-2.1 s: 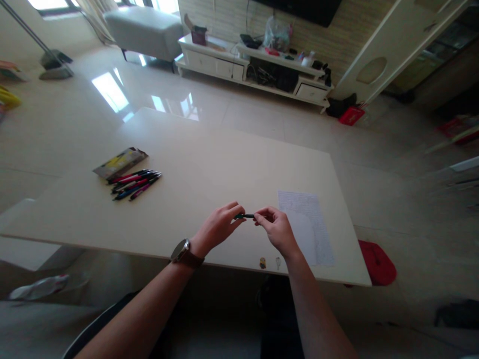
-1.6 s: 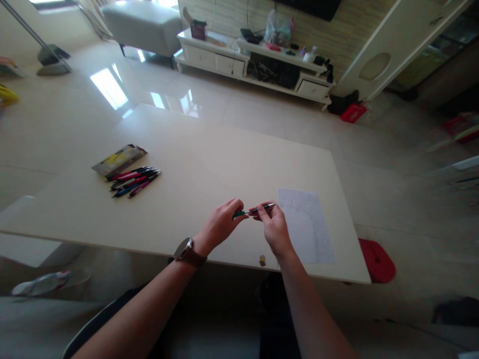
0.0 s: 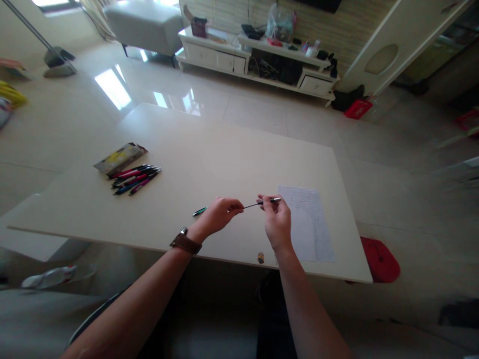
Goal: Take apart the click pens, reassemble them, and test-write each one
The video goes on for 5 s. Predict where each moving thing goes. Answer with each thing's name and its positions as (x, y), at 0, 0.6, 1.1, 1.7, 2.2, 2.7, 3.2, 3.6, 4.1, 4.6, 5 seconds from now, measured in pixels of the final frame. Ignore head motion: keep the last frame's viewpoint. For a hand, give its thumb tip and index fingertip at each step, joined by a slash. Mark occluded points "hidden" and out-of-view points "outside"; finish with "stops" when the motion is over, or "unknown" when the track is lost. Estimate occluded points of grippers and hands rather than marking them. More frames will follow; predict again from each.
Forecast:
green click pen upper barrel: (199, 211) (199, 211) (199, 211) (199, 211) (199, 211) (199, 211) (209, 204) (206, 197) (202, 201) stops
black pen grip section: (267, 201) (271, 205) (267, 208) (272, 207) (259, 213) (256, 210) (253, 211) (248, 208) stops
thin ink refill: (251, 205) (246, 204) (245, 209) (220, 207) stops
silver pen tip cone: (278, 199) hidden hidden hidden hidden hidden hidden hidden hidden (252, 210) (253, 208)
left hand: (244, 211)/(245, 213) (235, 210)/(235, 212) (236, 211)/(237, 213) (211, 217)/(212, 216) (246, 217)/(243, 215) (230, 205)/(229, 207) (213, 209)/(211, 205) (210, 200)/(212, 196) (239, 212)/(242, 212) (239, 209)/(238, 212) (238, 209)/(237, 214)
right hand: (266, 196)/(265, 199) (265, 199)/(262, 204) (258, 201)/(258, 206) (264, 199)/(265, 202) (244, 209)/(249, 214) (244, 205)/(247, 208) (244, 209)/(244, 214) (248, 203)/(243, 212) (252, 202)/(253, 219) (252, 202)/(253, 210) (254, 209)/(255, 211)

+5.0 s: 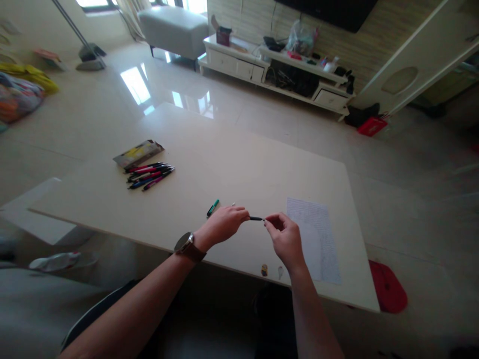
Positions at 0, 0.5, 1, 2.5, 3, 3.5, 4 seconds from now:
black pen grip section: (254, 218) (227, 218) (233, 217) (229, 218) stops
silver pen tip cone: (264, 219) (263, 220) (260, 221) (235, 209) stops
left hand: (247, 218)/(246, 223) (224, 219)/(221, 222) (232, 222)/(225, 222) (215, 197)/(217, 200) (221, 220)/(226, 222) (211, 237)/(219, 239) (211, 235)/(218, 240)
right hand: (265, 220)/(265, 223) (264, 220)/(263, 223) (261, 222)/(260, 225) (234, 223)/(237, 213) (223, 246)/(225, 238) (215, 260)/(215, 250) (211, 264)/(209, 252)

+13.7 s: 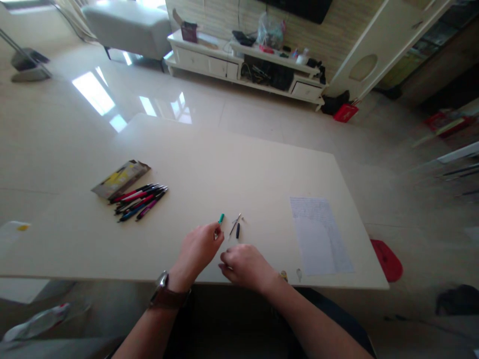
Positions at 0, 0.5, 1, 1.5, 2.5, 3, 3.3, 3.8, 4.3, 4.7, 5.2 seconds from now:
green click pen upper barrel: (220, 220) (224, 219) (232, 200) (232, 221) (246, 218) (255, 216) (246, 213) stops
thin ink refill: (235, 225) (235, 225) (235, 225) (235, 225) (234, 218) (260, 215) (255, 211) (256, 214) (262, 207) stops
left hand: (222, 233)/(219, 239) (224, 221)/(220, 221) (233, 204)/(233, 198) (237, 223)/(237, 222) (230, 221)/(233, 223) (264, 216)/(260, 221) (258, 215)/(255, 218) (256, 218)/(253, 211) (256, 215)/(253, 210) (255, 213)/(258, 213) (254, 213)/(253, 212)
right hand: (221, 270)/(228, 269) (257, 287)/(260, 288) (284, 277)/(284, 278) (273, 257)/(273, 259) (259, 230)/(259, 234) (264, 208)/(262, 209) (255, 211)/(254, 215) (276, 200)/(275, 203) (270, 203)/(271, 204) (269, 202)/(268, 203) (265, 203)/(265, 206)

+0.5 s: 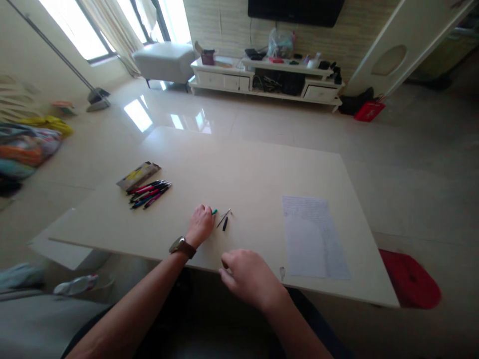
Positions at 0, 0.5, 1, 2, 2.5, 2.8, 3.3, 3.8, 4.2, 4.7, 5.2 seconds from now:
green click pen upper barrel: (213, 212) (217, 194) (217, 214) (226, 209) (232, 207) (224, 204) stops
thin ink refill: (223, 217) (223, 217) (223, 217) (224, 213) (239, 207) (234, 204) (236, 206) (241, 200) (240, 199) (237, 200) (236, 202)
left hand: (214, 215)/(212, 215) (218, 198)/(220, 192) (223, 216)/(224, 216) (220, 216)/(223, 218) (242, 208)/(239, 214) (236, 207)/(234, 210) (235, 211)/(234, 204) (235, 207)/(233, 203) stops
right hand: (223, 271)/(227, 273) (256, 268)/(257, 271) (249, 249)/(251, 252) (239, 223)/(240, 227) (241, 200)/(242, 202) (233, 203)/(234, 207) (252, 193)/(254, 197) (245, 195)/(248, 197) (244, 194)/(246, 197) (241, 195)/(244, 199) (237, 198)/(239, 203)

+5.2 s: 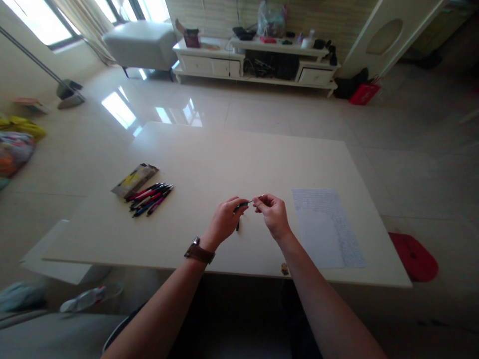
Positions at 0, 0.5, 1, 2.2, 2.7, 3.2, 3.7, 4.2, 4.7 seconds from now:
green click pen upper barrel: (240, 207) (237, 203) (240, 205) (241, 205) (228, 193) (229, 196) (239, 202) (241, 205) (241, 210)
black pen grip section: (238, 225) (238, 225) (238, 225) hidden (238, 220) (247, 203) (267, 190) (253, 203) (250, 212)
thin ink refill: (251, 202) (250, 197) (253, 200) (253, 200) (238, 184) (239, 188) (250, 198) hidden hidden
left hand: (248, 206)/(251, 205) (245, 203)/(250, 202) (245, 204)/(251, 203) (248, 204)/(253, 201) (232, 192)/(236, 190) (233, 196)/(237, 196) (243, 203)/(246, 204) (246, 207)/(246, 204) (248, 213)/(250, 207)
right hand: (253, 198)/(255, 203) (258, 196)/(261, 194) (265, 191)/(271, 189) (257, 195)/(264, 191) (238, 226)/(236, 220) (248, 207)/(247, 197) (267, 192)/(275, 185) (246, 205)/(250, 203) (249, 205)/(254, 220)

